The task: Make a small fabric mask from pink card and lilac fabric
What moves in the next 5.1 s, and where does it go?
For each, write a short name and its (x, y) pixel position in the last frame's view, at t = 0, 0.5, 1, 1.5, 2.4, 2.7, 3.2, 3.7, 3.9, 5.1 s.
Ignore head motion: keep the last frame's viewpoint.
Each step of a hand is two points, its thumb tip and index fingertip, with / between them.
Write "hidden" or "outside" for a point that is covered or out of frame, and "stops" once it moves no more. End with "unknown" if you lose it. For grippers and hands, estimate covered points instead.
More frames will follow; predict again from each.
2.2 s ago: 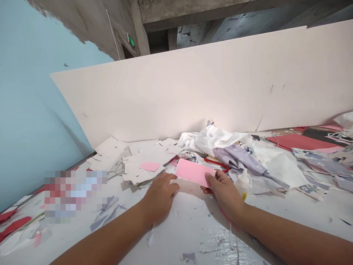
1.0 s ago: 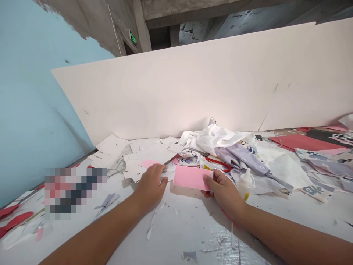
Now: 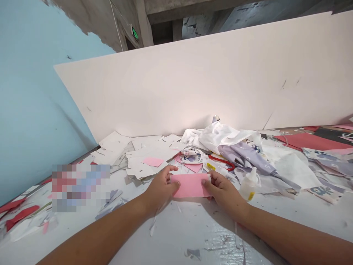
right hand: (203, 179)/(206, 186) (208, 175)/(211, 182) (203, 174)/(206, 181) (209, 186)/(202, 182) (201, 186)/(199, 189) (201, 186)/(198, 187) (201, 186)/(198, 186) (204, 183)/(201, 182) (204, 184)/(201, 176) (202, 187)/(200, 186)

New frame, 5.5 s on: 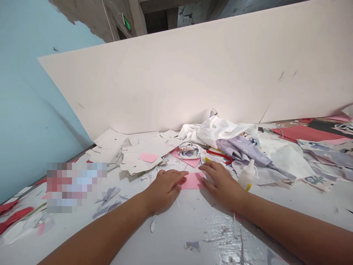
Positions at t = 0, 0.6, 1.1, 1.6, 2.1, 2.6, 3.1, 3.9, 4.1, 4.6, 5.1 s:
glue bottle with yellow label: (247, 176) (247, 176) (247, 176) (247, 176) (247, 176) (247, 176) (247, 176) (247, 176) (249, 180) (189, 198) (167, 171)
left hand: (178, 185)/(190, 174) (181, 193)/(189, 192) (182, 196)/(189, 192) (181, 199)/(187, 189) (177, 190)/(177, 190) (180, 196)/(183, 187) (181, 202)/(186, 186) (175, 185)/(179, 176) (175, 183)/(179, 177) (188, 207)/(191, 187) (173, 175)/(171, 171)
right hand: (202, 178)/(198, 174) (197, 195)/(193, 195) (195, 197)/(191, 190) (197, 195)/(194, 189) (197, 193)/(201, 193) (198, 193)/(195, 185) (197, 199)/(189, 184) unknown

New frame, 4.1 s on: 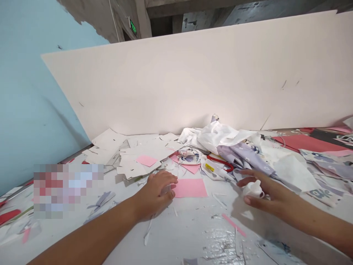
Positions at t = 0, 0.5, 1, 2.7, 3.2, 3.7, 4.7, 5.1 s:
glue bottle with yellow label: (253, 191) (188, 210) (166, 178) hidden hidden (165, 175) (161, 172) (166, 174)
small clear bottle with yellow label: (212, 169) (212, 169) (209, 169) hidden (215, 155) (215, 155) (215, 155) hidden
lilac patterned fabric: (246, 158) (246, 158) (246, 158) (244, 153) (240, 150) (237, 152) (236, 148) (239, 153)
left hand: (173, 191)/(178, 184) (187, 219)/(191, 197) (172, 183)/(170, 177) unknown
right hand: (245, 189)/(242, 175) (187, 223)/(184, 200) (205, 174)/(206, 173) (228, 177)/(224, 176) (230, 139)/(232, 140) (217, 145)/(211, 148) (218, 141)/(216, 147) (209, 162)/(200, 149)

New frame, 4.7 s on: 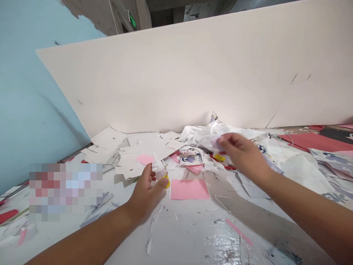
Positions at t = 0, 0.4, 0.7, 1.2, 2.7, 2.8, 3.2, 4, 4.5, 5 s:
glue bottle with yellow label: (161, 174) (165, 176) (185, 187) (205, 164) (191, 173) (191, 173) (190, 174) stops
left hand: (165, 177)/(162, 171) (170, 182)/(169, 177) (186, 205)/(183, 200) (170, 189)/(175, 185) (170, 189)/(172, 180) (170, 188)/(171, 180) (170, 189)/(171, 180) (166, 182)/(167, 180) stops
right hand: (221, 141)/(219, 147) (212, 163)/(203, 149) (196, 203)/(169, 191) (205, 159)/(201, 168) (189, 169)/(186, 173) unknown

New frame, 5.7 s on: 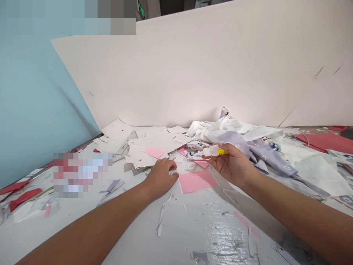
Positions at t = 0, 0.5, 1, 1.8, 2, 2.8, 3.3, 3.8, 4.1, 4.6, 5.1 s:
glue bottle with yellow label: (213, 152) (204, 159) (186, 154) (187, 157) (187, 156) (187, 156) (187, 157) (187, 156) (187, 157) (187, 160) (189, 162)
right hand: (216, 147)/(215, 146) (202, 163)/(201, 158) (186, 148)/(187, 144) (186, 152)/(188, 152) (185, 152)/(188, 151) (186, 151)/(188, 151) (185, 151)/(187, 151) (186, 151)/(188, 151) (186, 151)/(188, 152) (186, 154)/(188, 154) (186, 157)/(189, 156)

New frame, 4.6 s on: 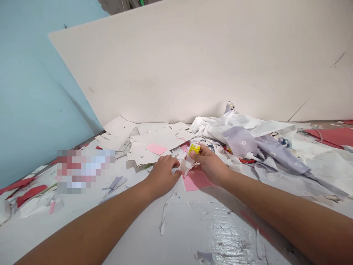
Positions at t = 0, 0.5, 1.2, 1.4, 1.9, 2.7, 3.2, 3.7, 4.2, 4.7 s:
glue bottle with yellow label: (191, 158) (192, 159) (194, 166) (197, 165) (209, 164) (229, 160) (228, 158) (224, 151) (221, 148) (213, 149)
right hand: (189, 152)/(192, 151) (190, 155)/(192, 153) (191, 160)/(194, 160) (194, 160)/(198, 161) (207, 159)/(208, 157) (227, 154)/(226, 154) (226, 152)/(225, 149) (221, 147)/(222, 146) (217, 144)/(219, 143) (210, 146)/(212, 144)

